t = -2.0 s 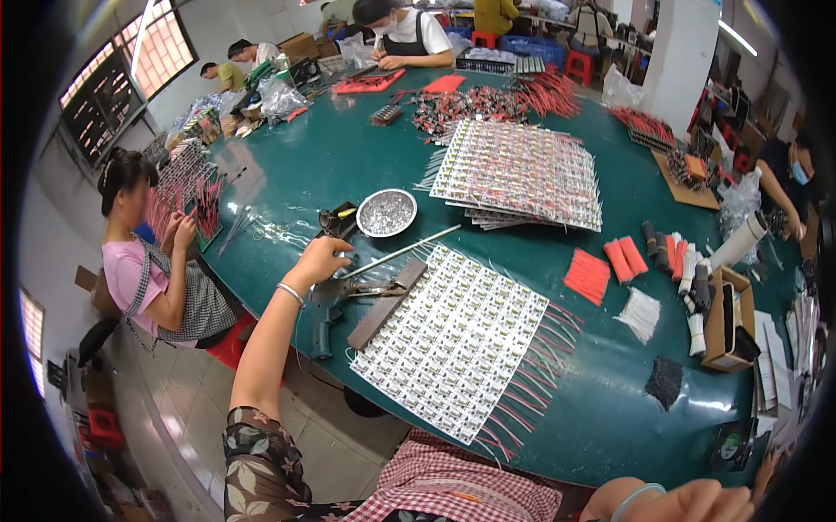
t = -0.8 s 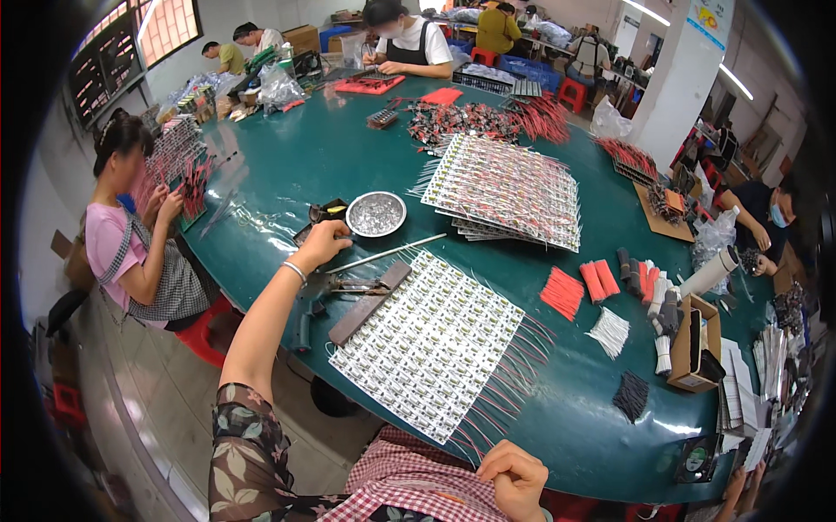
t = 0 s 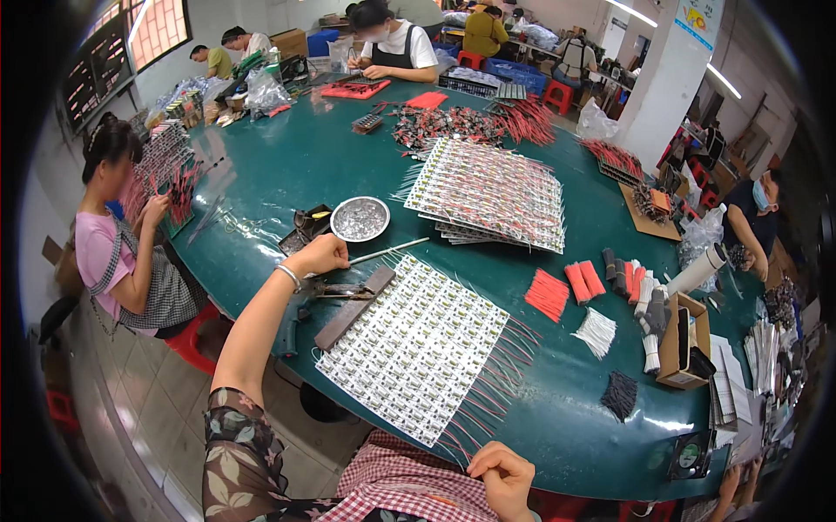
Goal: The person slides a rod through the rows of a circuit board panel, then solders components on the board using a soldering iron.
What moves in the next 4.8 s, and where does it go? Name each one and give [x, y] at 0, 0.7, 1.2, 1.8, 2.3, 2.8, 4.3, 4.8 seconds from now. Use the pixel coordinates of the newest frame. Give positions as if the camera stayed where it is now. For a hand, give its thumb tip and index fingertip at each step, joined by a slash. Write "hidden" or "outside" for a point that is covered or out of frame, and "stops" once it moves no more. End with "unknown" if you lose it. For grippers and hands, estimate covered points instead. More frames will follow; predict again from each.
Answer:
long thin pale rod: [372, 256] [325, 389] [370, 463] [370, 458] [389, 433] [417, 397] [429, 381] [432, 378]
left hand: [346, 265]/[340, 261] [298, 446]/[300, 437] [332, 504]/[333, 499] [334, 501]/[334, 492] [355, 483]/[355, 472] [388, 444]/[386, 440] stops
right hand: [486, 468]/[475, 474] [455, 432]/[442, 414] [452, 437]/[447, 422] [451, 437]/[447, 422] [449, 440]/[444, 422] [449, 442]/[443, 424] [496, 328]/[491, 317] [501, 317]/[495, 307]

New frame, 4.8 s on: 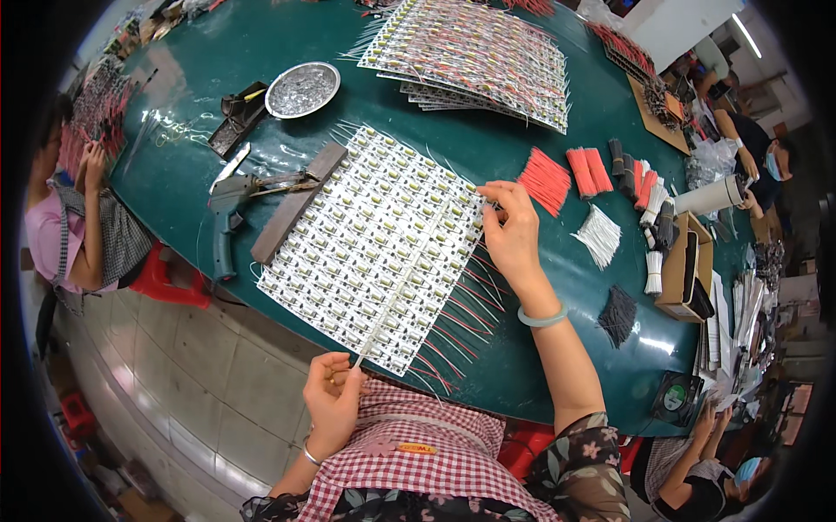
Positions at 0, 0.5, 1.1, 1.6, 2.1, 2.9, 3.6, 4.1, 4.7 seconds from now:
long thin pale rod: [404, 282] [412, 267] [413, 263] [414, 264] [413, 263] [435, 271] [446, 289] [431, 282] [429, 283]
left hand: [353, 363]/[348, 357] [362, 360]/[358, 353] [365, 357]/[362, 346] [363, 356]/[363, 345] [359, 352]/[357, 343] [376, 368]/[382, 347] [388, 379]/[403, 357] [364, 360]/[364, 348] [380, 366]/[388, 342]
right hand: [490, 206]/[483, 192] [483, 191]/[472, 183] [478, 186]/[464, 180] [479, 185]/[466, 183] [477, 183]/[467, 182] [476, 198]/[480, 198] [476, 223]/[489, 206] [491, 207]/[486, 205] [469, 231]/[468, 217]

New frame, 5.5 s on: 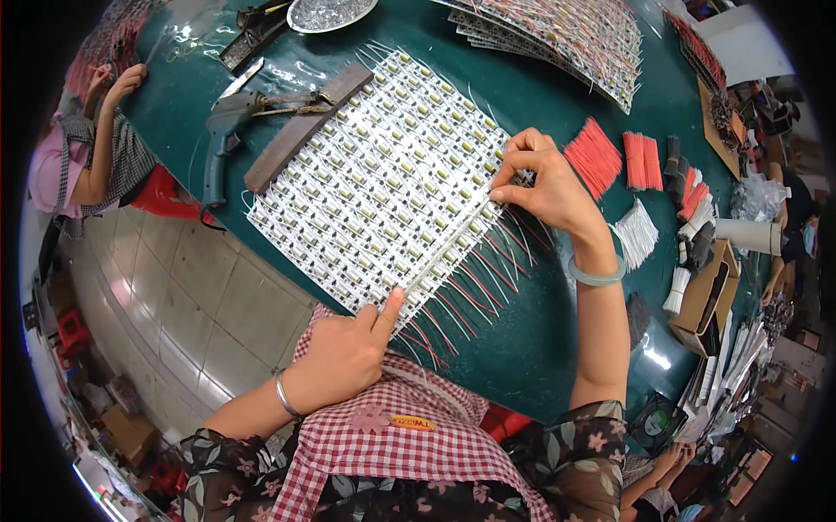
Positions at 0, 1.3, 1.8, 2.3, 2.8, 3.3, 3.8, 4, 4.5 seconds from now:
long thin pale rod: [448, 245] [432, 247] [314, 252] [318, 237] [329, 241] [336, 252] [334, 265] [338, 263] [342, 266]
left hand: [367, 344]/[399, 290] [353, 349]/[370, 332] [350, 352]/[353, 344] [345, 348]/[347, 358] [346, 350]/[352, 359] [352, 356]/[356, 364] [346, 362]/[354, 369] [352, 368]/[358, 375] [353, 370]/[359, 377]
right hand: [497, 198]/[499, 183] [532, 143]/[535, 143] [542, 183]/[539, 175] [533, 190]/[521, 162] [523, 202]/[513, 168] [513, 205]/[509, 173] [505, 230]/[492, 195] [493, 247]/[479, 212] [489, 254]/[475, 218]

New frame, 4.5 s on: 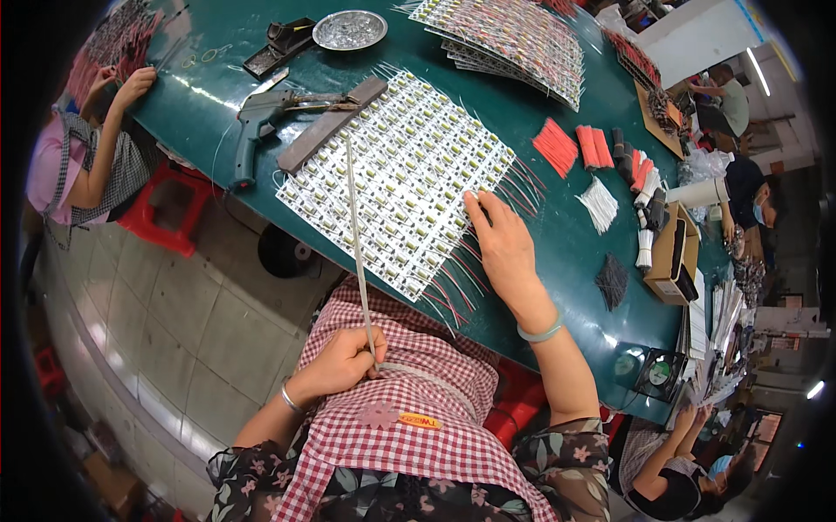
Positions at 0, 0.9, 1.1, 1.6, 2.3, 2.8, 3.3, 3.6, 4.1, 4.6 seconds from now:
long thin pale rod: [358, 251] [384, 260] [383, 257] [383, 225] [295, 15] [299, 37] [293, 46] [300, 39] [309, 33] [358, 13]
left hand: [372, 354]/[379, 360] [368, 356]/[379, 358] [366, 350]/[378, 354] [360, 325]/[367, 329] [243, 77]/[240, 82] [237, 89]/[236, 93] [240, 98]/[239, 104] [251, 90]/[253, 95] [276, 69]/[277, 79] [283, 60]/[280, 64]
right hand: [487, 227]/[474, 196] [438, 274]/[455, 225] [432, 264]/[453, 216] [435, 279]/[454, 227] [443, 303]/[466, 250] stops

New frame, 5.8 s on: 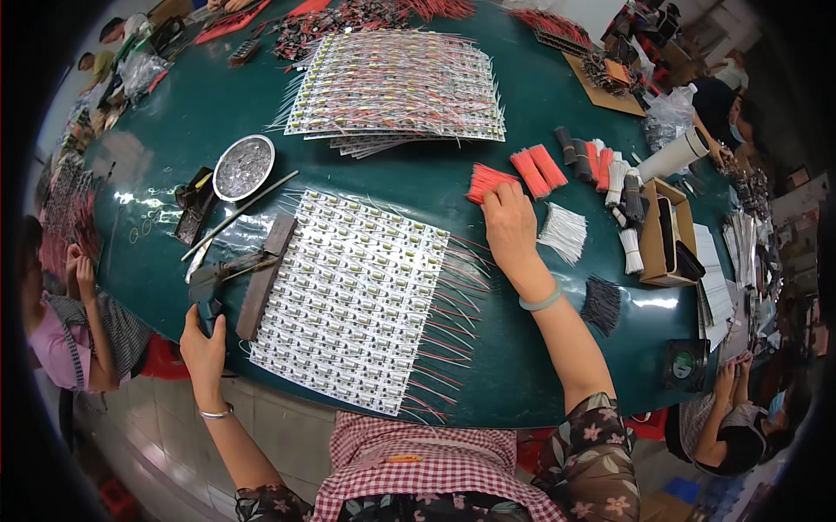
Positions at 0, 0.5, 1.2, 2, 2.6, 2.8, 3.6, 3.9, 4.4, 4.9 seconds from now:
dark green soldering gun: [205, 287] [183, 316] [269, 256] [368, 290] [375, 288] [375, 286] [357, 304] [363, 306] [368, 307] [357, 310]
small bunch of red wires: [494, 193] [492, 201] [462, 219] [426, 241] [427, 241] [426, 241] [425, 252] stops
left hand: [210, 317]/[194, 307] [218, 342]/[206, 329] [320, 311]/[287, 256] [384, 315]/[375, 303] [386, 314]/[375, 308] [385, 313]/[374, 309] [374, 331]/[366, 314] [377, 332]/[366, 317] [380, 332]/[364, 332] [373, 334]/[365, 319]
right hand: [486, 210]/[485, 202] [491, 206]/[490, 202] [453, 230]/[454, 226] [445, 253]/[436, 234] [444, 253]/[436, 234] [443, 253]/[435, 234] [444, 265]/[434, 245] stops

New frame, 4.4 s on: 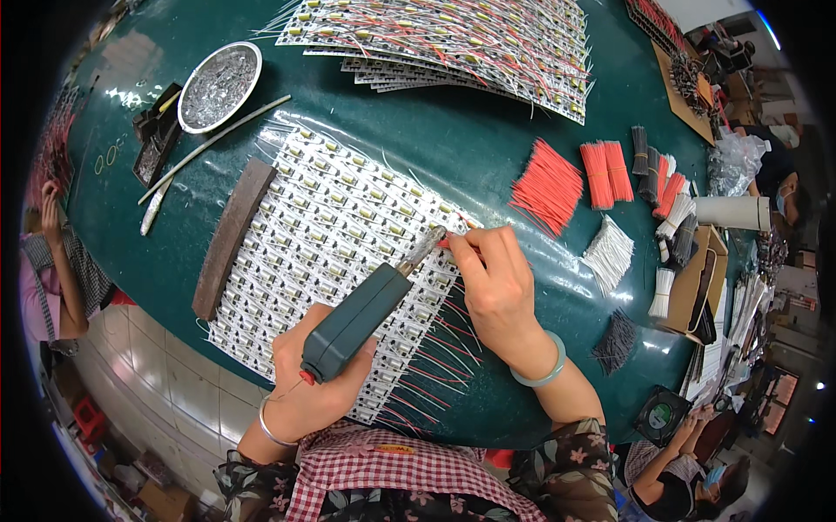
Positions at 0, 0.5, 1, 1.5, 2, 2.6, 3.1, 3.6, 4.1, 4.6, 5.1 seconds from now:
dark green soldering gun: [361, 317] [346, 323] [341, 335] [350, 335] [337, 341] [333, 355] [338, 354] [334, 360] [344, 356] [325, 362] [317, 366]
small bunch of red wires: [445, 243] [444, 242] [438, 259] [436, 257] [436, 256] [429, 275] [429, 274] [427, 274] [429, 272] [427, 272] [424, 291]
left hand: [370, 342]/[350, 339] [362, 349]/[354, 327] [356, 360]/[348, 337] [361, 359]/[346, 348] [352, 365]/[344, 344] [350, 378]/[342, 356] [351, 376]/[341, 356] [350, 379]/[339, 365] [356, 375]/[345, 358] [345, 383]/[339, 364] [340, 388]/[333, 368]
right hand: [463, 265]/[459, 239] [461, 261]/[459, 240] [455, 281]/[452, 258] [453, 279]/[451, 256] [450, 277]/[451, 256] [447, 296]/[442, 273] [443, 295]/[442, 272] [443, 295]/[441, 272] [444, 294]/[443, 271] [443, 292]/[442, 272] [443, 311]/[438, 286]

